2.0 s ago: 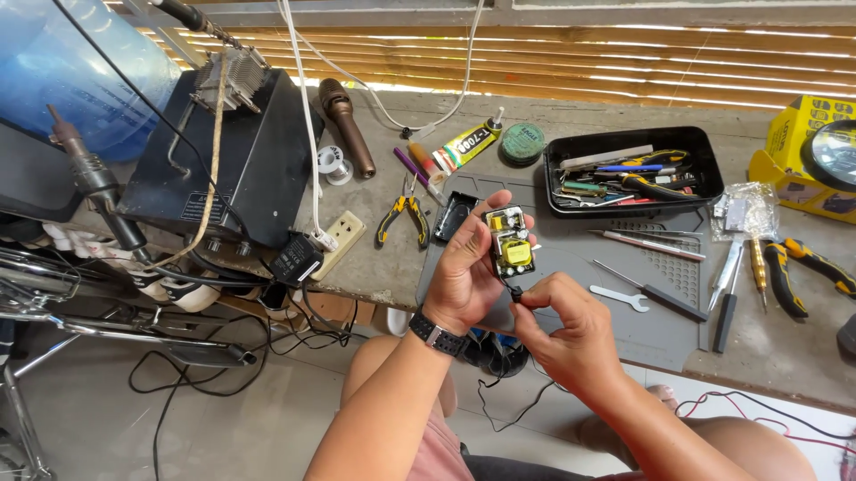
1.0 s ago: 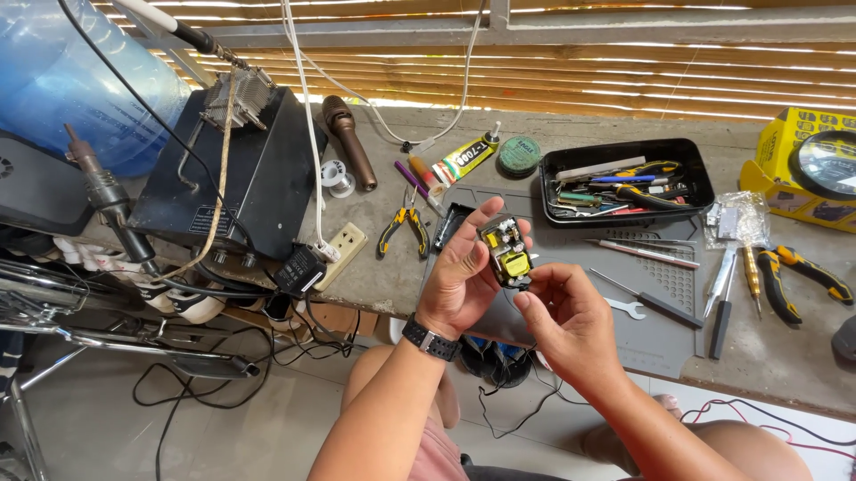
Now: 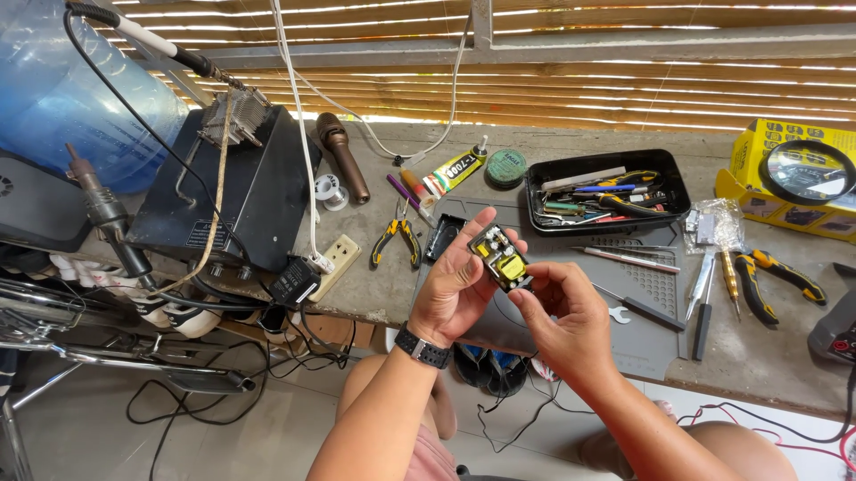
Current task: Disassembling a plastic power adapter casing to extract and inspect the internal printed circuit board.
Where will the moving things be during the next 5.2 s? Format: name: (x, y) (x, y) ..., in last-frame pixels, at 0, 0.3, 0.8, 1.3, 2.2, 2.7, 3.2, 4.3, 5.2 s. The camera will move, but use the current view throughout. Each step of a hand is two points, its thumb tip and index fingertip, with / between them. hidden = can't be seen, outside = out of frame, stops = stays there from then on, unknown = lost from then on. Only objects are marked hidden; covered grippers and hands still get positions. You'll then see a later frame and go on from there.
adapter circuit board with black cable: (500, 258) (500, 258) (512, 266) (517, 267) (553, 252) (552, 260) (549, 263) stops
left hand: (478, 259)/(492, 212) (478, 257)/(493, 214) (499, 284)/(489, 214) (503, 285)/(496, 217) (487, 275)/(478, 210) (474, 257)/(485, 210) (478, 257)/(492, 214) (478, 247)/(496, 218) (479, 248)/(498, 217)
right hand: (516, 292)/(530, 270) (515, 289)/(530, 266) (508, 295)/(530, 255) (514, 291)/(540, 266) (572, 260)/(548, 254) (573, 264)/(534, 253) (571, 262)/(536, 256) (564, 261)/(543, 270) (565, 259)/(540, 264)

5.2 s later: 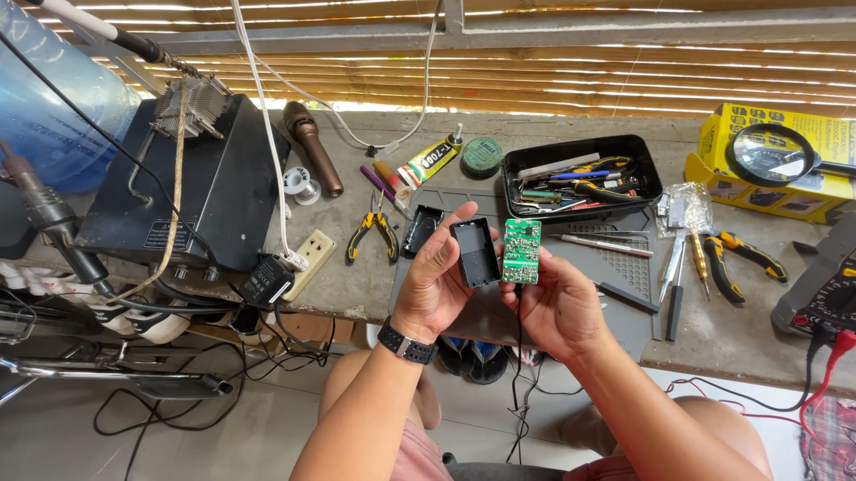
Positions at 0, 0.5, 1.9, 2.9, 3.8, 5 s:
adapter circuit board with black cable: (520, 251) (518, 253) (519, 254) (518, 254) (517, 256) (544, 243)
deep black adapter casing half: (476, 253) (474, 253) (474, 255) (473, 257) (472, 256) (404, 242)
left hand: (455, 239)/(473, 206) (454, 240)/(472, 205) (452, 243)/(474, 205) (452, 244)/(474, 206) (450, 242)/(473, 204) (383, 221)/(410, 202)
right hand: (541, 246)/(516, 253) (540, 247)/(513, 246) (541, 247)/(512, 250) (539, 247)/(511, 249) (539, 251)/(508, 242) (568, 247)/(538, 236)

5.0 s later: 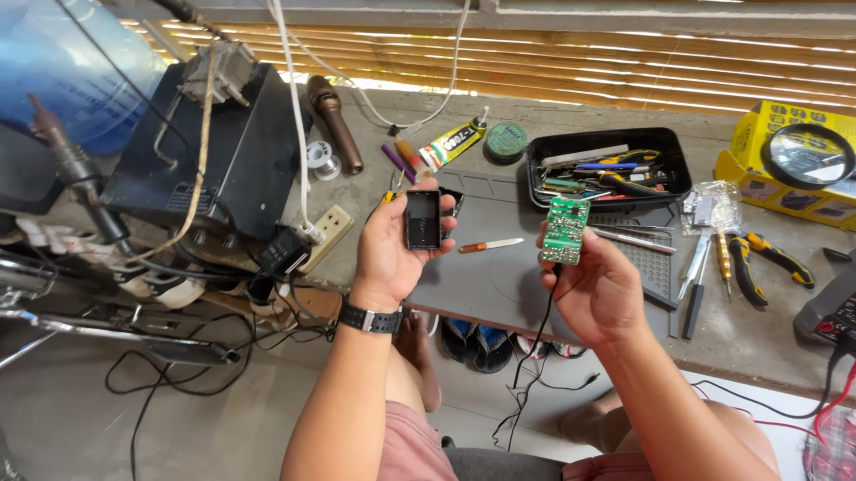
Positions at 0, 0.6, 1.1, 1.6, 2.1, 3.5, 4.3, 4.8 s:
adapter circuit board with black cable: (564, 231) (561, 229) (560, 229) (561, 233) (555, 234) (523, 235) (522, 240) (526, 257)
deep black adapter casing half: (423, 220) (481, 212) (467, 187) (477, 169) (465, 175) stops
shallow black adapter casing half: (451, 202) (451, 202) (405, 201) stops
left hand: (403, 198)/(431, 182) (497, 226)/(477, 188) (477, 204)/(444, 162) (486, 180)/(456, 150) (488, 213)/(485, 191) (525, 278)/(492, 198) (527, 277)/(506, 207) (523, 296)/(521, 224)
right hand: (589, 236)/(559, 223) (587, 231)/(551, 221) (585, 230)/(560, 230) (586, 237)/(560, 227) (578, 237)/(557, 228) (544, 226)/(521, 221) (543, 233)/(521, 233) (563, 233)/(548, 224)

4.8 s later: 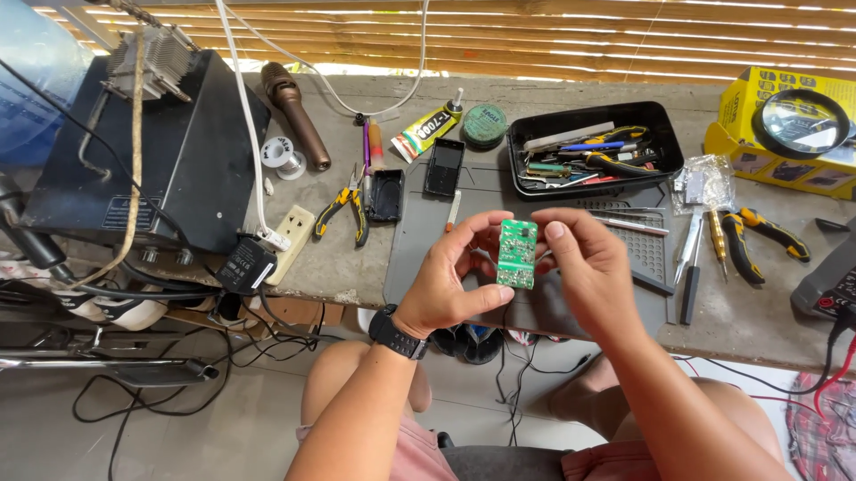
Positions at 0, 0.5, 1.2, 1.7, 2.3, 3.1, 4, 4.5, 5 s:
adapter circuit board with black cable: (516, 254) (511, 254) (501, 245) (501, 246) (494, 244) (500, 242) (499, 243) (504, 239) (511, 232)
left hand: (516, 298)/(508, 219) (509, 300)/(508, 218) (506, 295)/(493, 207) (507, 295)/(495, 208) (501, 293)/(485, 202) (505, 292)/(490, 200) (505, 292)/(491, 202) (507, 293)/(495, 200) (512, 281)/(495, 210)
right hand: (554, 225)/(537, 216) (551, 234)/(536, 221) (512, 288)/(518, 204) (512, 290)/(516, 206) (503, 284)/(512, 202) (510, 283)/(520, 201) (509, 285)/(518, 204) (513, 280)/(520, 208) (535, 248)/(524, 222)

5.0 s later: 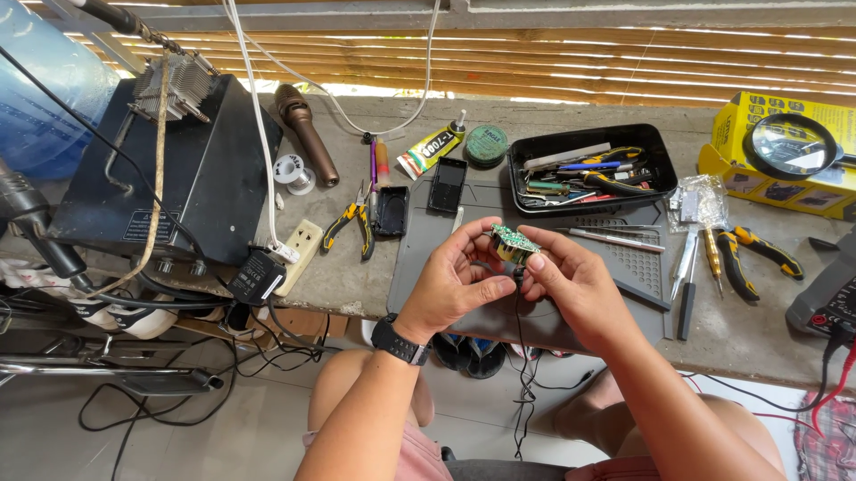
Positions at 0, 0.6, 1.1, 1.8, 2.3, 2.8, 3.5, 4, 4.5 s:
adapter circuit board with black cable: (514, 243) (516, 241) (502, 246) (484, 231) (498, 234) (499, 226) (507, 225) stops
left hand: (514, 289)/(499, 222) (508, 276)/(496, 217) (509, 284)/(488, 213) (484, 251)/(466, 214) (504, 258)/(480, 220) (489, 239)/(469, 220) (499, 255)/(469, 208) (504, 251)/(471, 209) (508, 252)/(478, 216)
right hand: (537, 258)/(526, 234) (538, 258)/(529, 223) (518, 279)/(518, 218) (514, 276)/(509, 243) (530, 247)/(524, 224) (550, 237)/(524, 247) (561, 232)/(537, 251) (558, 237)/(533, 256) (558, 238)/(532, 260)

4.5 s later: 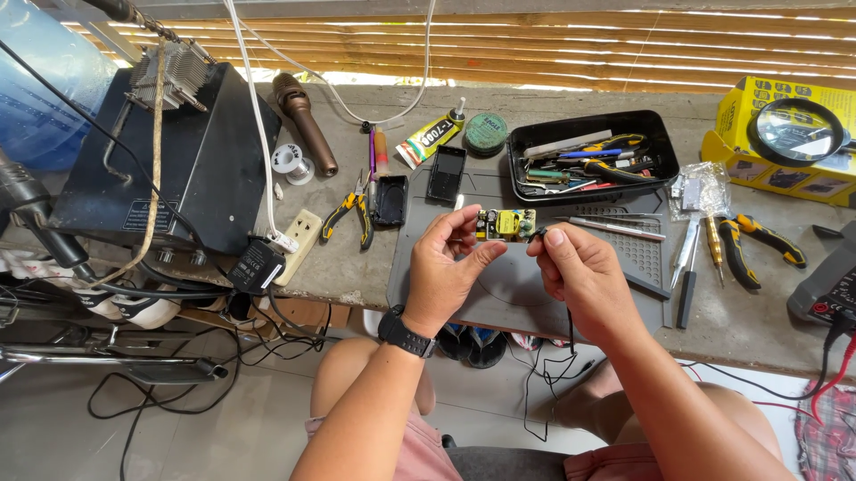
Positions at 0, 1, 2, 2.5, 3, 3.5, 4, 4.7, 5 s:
right hand: (557, 231)/(532, 254) (547, 235)/(528, 255) (529, 244)/(529, 242) stops

